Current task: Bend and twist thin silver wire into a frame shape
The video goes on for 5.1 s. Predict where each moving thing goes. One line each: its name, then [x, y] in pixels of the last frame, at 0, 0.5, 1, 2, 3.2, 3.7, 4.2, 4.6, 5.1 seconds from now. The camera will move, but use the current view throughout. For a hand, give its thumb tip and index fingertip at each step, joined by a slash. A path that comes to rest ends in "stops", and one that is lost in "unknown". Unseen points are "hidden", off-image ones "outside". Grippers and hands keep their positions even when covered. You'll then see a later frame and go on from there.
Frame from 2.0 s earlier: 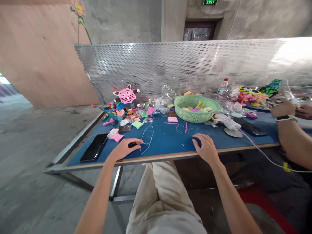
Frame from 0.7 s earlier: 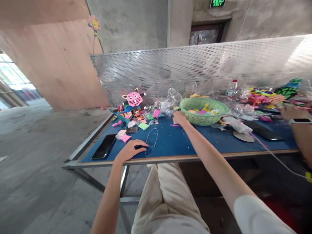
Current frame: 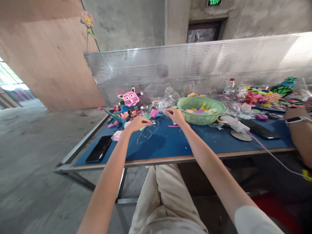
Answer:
leaf-shaped silver wire frame: [147, 134] [153, 124] [151, 124] [156, 127] [157, 123] stops
left hand: [151, 124]/[152, 125] [150, 116]/[152, 114] [148, 115]/[148, 112] [153, 121]/[153, 122] [155, 117]/[155, 112] [153, 115]/[157, 118] [148, 114]/[148, 114] [149, 114]/[150, 114] [152, 116]/[153, 115]
right hand: [166, 112]/[165, 112] [163, 117]/[164, 120] [166, 113]/[164, 116] [170, 109]/[169, 108] [160, 112]/[159, 112] [160, 113]/[158, 113] [162, 114]/[161, 112] [162, 116]/[162, 118] [163, 109]/[161, 109]

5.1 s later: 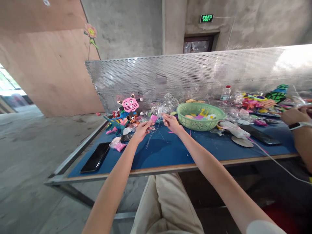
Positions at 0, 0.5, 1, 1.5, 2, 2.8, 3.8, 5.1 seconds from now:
leaf-shaped silver wire frame: [156, 130] [158, 128] [158, 127] [157, 128] [156, 129] [155, 128] [158, 142] [160, 144]
left hand: [152, 122]/[153, 121] [150, 120]/[148, 114] [154, 123]/[152, 118] [154, 121]/[155, 121] [144, 116]/[144, 115] [149, 119]/[150, 119] [156, 133]/[153, 135] [155, 133]/[155, 135]
right hand: [163, 115]/[161, 115] [165, 114]/[165, 116] [164, 114]/[164, 115] [164, 114]/[164, 115] [159, 122]/[157, 122] [165, 114]/[165, 114] [186, 127]/[185, 129] unknown

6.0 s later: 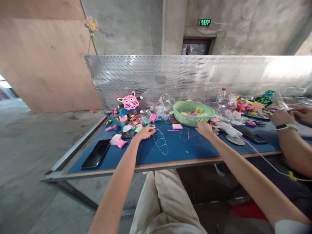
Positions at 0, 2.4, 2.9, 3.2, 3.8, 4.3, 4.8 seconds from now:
thin silver wire strand: hidden hidden [165, 122] [162, 124] [161, 125] [160, 129] [159, 132]
left hand: [157, 131]/[155, 133] [156, 130]/[155, 132] [155, 122]/[156, 117] [156, 125]/[156, 126] [154, 126]/[154, 128] [155, 130]/[154, 132] [156, 133]/[155, 134]

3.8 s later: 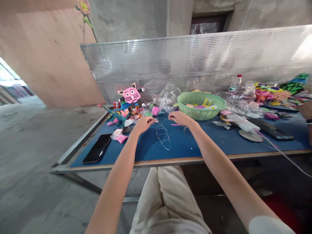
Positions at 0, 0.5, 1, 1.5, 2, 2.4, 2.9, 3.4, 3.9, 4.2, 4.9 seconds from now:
thin silver wire strand: [163, 119] [162, 124] [161, 127] [160, 124] [160, 121] [160, 119] [161, 120] [160, 118] [159, 116] [158, 115] hidden
left hand: [155, 120]/[155, 122] [156, 125]/[155, 127] [158, 128]/[157, 129] [156, 124]/[155, 126] [156, 120]/[155, 121] [156, 115]/[156, 116] [159, 119]/[158, 120] [159, 118]/[158, 118] [157, 116]/[158, 116] [153, 113]/[153, 113] [156, 112]/[156, 113]
right hand: [169, 119]/[168, 121] [167, 124]/[166, 126] [164, 128]/[166, 128] [161, 125]/[165, 127] [162, 121]/[163, 124] [163, 119]/[164, 121] [163, 121]/[164, 123] [162, 119]/[162, 121] [161, 118]/[161, 120] [164, 115]/[162, 117] [162, 112]/[159, 112]

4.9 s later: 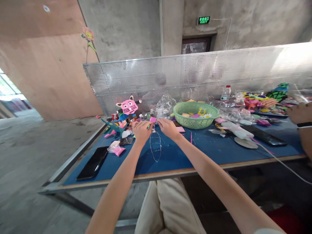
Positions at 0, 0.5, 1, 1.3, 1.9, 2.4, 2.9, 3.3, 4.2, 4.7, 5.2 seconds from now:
leaf-shaped silver wire frame: [156, 146] [155, 146] [155, 146] [155, 146] [156, 146] [156, 146] [155, 145] [155, 144] [155, 141] [154, 140] [159, 130]
left hand: [153, 123]/[153, 124] [152, 124]/[151, 125] [155, 125]/[155, 130] [157, 128]/[155, 133] [156, 130]/[155, 133] [153, 132]/[152, 133] [154, 133]/[154, 133] [152, 129]/[153, 127] [151, 127]/[152, 125] [151, 126]/[152, 123] [147, 120]/[148, 119]
right hand: [158, 122]/[156, 123] [164, 118]/[162, 119] [159, 124]/[158, 125] [159, 128]/[158, 130] [157, 130]/[159, 134] [161, 130]/[161, 132] [160, 132]/[159, 132] [161, 129]/[161, 132] [162, 128]/[161, 130] [161, 129]/[162, 131] [164, 120]/[163, 122]

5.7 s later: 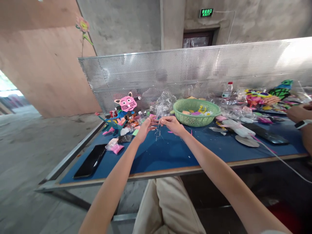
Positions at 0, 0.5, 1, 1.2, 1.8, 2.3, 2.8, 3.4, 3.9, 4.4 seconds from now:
leaf-shaped silver wire frame: [157, 132] [154, 131] [153, 130] [154, 131] [153, 133] [153, 136] [154, 135] [151, 134] [151, 132] [154, 134]
left hand: [150, 118]/[156, 116] [148, 117]/[153, 113] [148, 115]/[149, 118] [149, 116]/[150, 119] [148, 117]/[147, 121] [150, 119]/[147, 122] [149, 118]/[147, 123] [149, 117]/[148, 120] [148, 117]/[148, 114] [153, 120]/[150, 113]

